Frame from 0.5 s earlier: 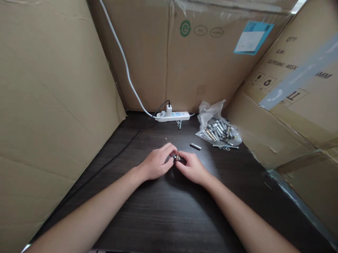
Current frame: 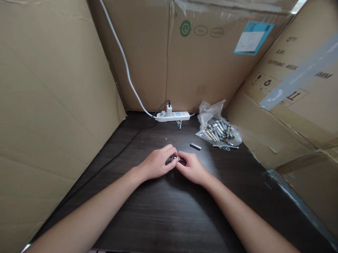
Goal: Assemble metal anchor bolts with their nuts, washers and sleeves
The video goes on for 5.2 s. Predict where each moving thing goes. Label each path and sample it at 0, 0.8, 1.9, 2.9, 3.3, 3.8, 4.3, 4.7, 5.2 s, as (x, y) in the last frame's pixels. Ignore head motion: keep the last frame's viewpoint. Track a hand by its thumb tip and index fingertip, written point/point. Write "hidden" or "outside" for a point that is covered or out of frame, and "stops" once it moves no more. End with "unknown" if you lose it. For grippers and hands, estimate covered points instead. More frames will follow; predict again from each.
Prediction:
assembled metal anchor bolt: (177, 159) (177, 160) (179, 157) (226, 125) hidden hidden hidden hidden hidden
left hand: (177, 160)/(177, 160) (175, 163)/(175, 161) (173, 160)/(175, 159) (166, 149)/(168, 152) (165, 149)/(168, 152) (165, 150)/(168, 153) (180, 131)/(178, 126) (182, 130)/(179, 126) (184, 128)/(182, 127)
right hand: (176, 162)/(174, 164) (177, 163)/(176, 161) (180, 159)/(179, 161) (226, 125)/(227, 128) (231, 127)/(229, 127) (198, 146)/(196, 144) (197, 145)/(196, 144) stops

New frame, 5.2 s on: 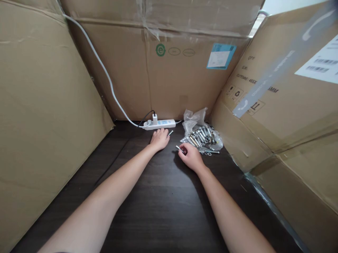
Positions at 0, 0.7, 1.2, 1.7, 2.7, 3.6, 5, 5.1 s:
metal anchor sleeve: (180, 149) (172, 155) (170, 153) (175, 151) (164, 160) (143, 149) (152, 154) (152, 154)
threaded metal bolt: (170, 134) (160, 158) (162, 152) (163, 156) (161, 160) (147, 145) (157, 152) (157, 152)
flat metal washer: hidden hidden hidden hidden hidden (151, 165) (156, 154) (156, 154)
left hand: (169, 137)/(168, 136) (161, 161)/(159, 160) (161, 156)/(162, 155) (164, 159)/(167, 157) (158, 156)/(160, 164) (146, 142)/(143, 153) (157, 150)/(155, 155) (157, 150)/(155, 155)
right hand: (180, 151)/(179, 151) (173, 158)/(171, 155) (171, 156)/(168, 153) (173, 154)/(176, 151) (165, 162)/(166, 162) (152, 170)/(152, 166) (157, 156)/(159, 155) (157, 156)/(159, 155)

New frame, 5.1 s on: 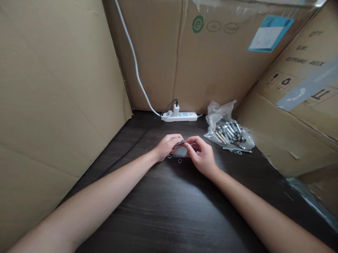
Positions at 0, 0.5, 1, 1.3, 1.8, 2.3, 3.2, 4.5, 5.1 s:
metal hex nut: (169, 156) (169, 156) (169, 156) (169, 156) (169, 156) (169, 156) hidden (174, 157) (187, 143)
flat metal washer: (184, 143) (179, 140) (178, 137) (178, 137) (178, 137) (178, 138) hidden hidden hidden
thin metal spring washer: (180, 161) (180, 161) (180, 161) (180, 161) (181, 161) (182, 161) (186, 144) (179, 137) hidden
left hand: (184, 139)/(181, 145) (180, 139)/(180, 142) (179, 135)/(180, 140) (178, 135)/(179, 140) (179, 135)/(180, 140) (180, 135)/(180, 141) (186, 144)/(185, 149) (180, 135)/(181, 139) (185, 142)/(184, 146)
right hand: (185, 146)/(186, 145) (184, 149)/(182, 146) (173, 162)/(170, 157) (179, 163)/(180, 159) (184, 164)/(181, 161) (186, 164)/(183, 162) (187, 143)/(188, 144) (175, 161)/(174, 158) (188, 144)/(186, 142)

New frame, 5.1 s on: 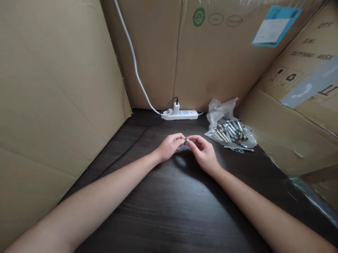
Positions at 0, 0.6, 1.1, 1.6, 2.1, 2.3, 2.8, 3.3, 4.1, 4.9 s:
threaded metal bolt: (185, 141) (185, 142) (186, 147) (186, 144) (187, 147) (187, 148) (186, 147) (185, 146) hidden (186, 148)
metal hex nut: (187, 141) (187, 141) (189, 147) (187, 144) (188, 147) (189, 149) (188, 147) (187, 146) hidden (187, 148)
left hand: (186, 140)/(184, 145) (185, 140)/(182, 148) (187, 146)/(187, 152) (185, 143)/(184, 149) (187, 147)/(183, 153) (187, 148)/(185, 154) (186, 146)/(184, 153) (186, 145)/(182, 152) (188, 147)/(184, 153) (188, 147)/(183, 153)
right hand: (188, 143)/(186, 141) (188, 143)/(187, 144) (189, 141)/(193, 152) (190, 147)/(188, 145) (188, 147)/(189, 151) (189, 144)/(192, 155) (186, 148)/(192, 157) (187, 150)/(189, 152) (188, 147)/(191, 157) (189, 148)/(190, 151)

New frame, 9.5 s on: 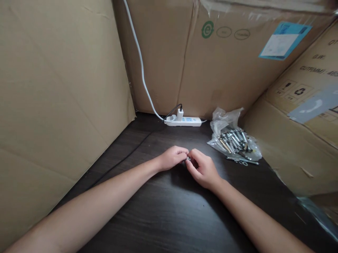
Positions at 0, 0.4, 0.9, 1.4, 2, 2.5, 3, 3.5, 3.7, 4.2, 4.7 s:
metal hex nut: (189, 158) (189, 158) (189, 157) (189, 156) (188, 155) (188, 153) (189, 155) (191, 154) (192, 152) stops
left hand: (188, 157)/(185, 162) (188, 156)/(183, 160) (188, 155)/(185, 159) (187, 156)/(184, 159) (188, 154)/(184, 159) (187, 154)/(187, 159) (188, 155)/(186, 159) (189, 156)/(187, 160) (189, 155)/(191, 156) (189, 157)/(190, 156) (187, 153)/(189, 152)
right hand: (188, 161)/(189, 164) (187, 159)/(190, 164) (189, 156)/(192, 164) (190, 160)/(187, 157) (189, 156)/(189, 159) (190, 159)/(186, 152) (190, 158)/(188, 155) (190, 158)/(190, 157) (192, 156)/(191, 155) (191, 153)/(193, 158) (191, 156)/(188, 149)

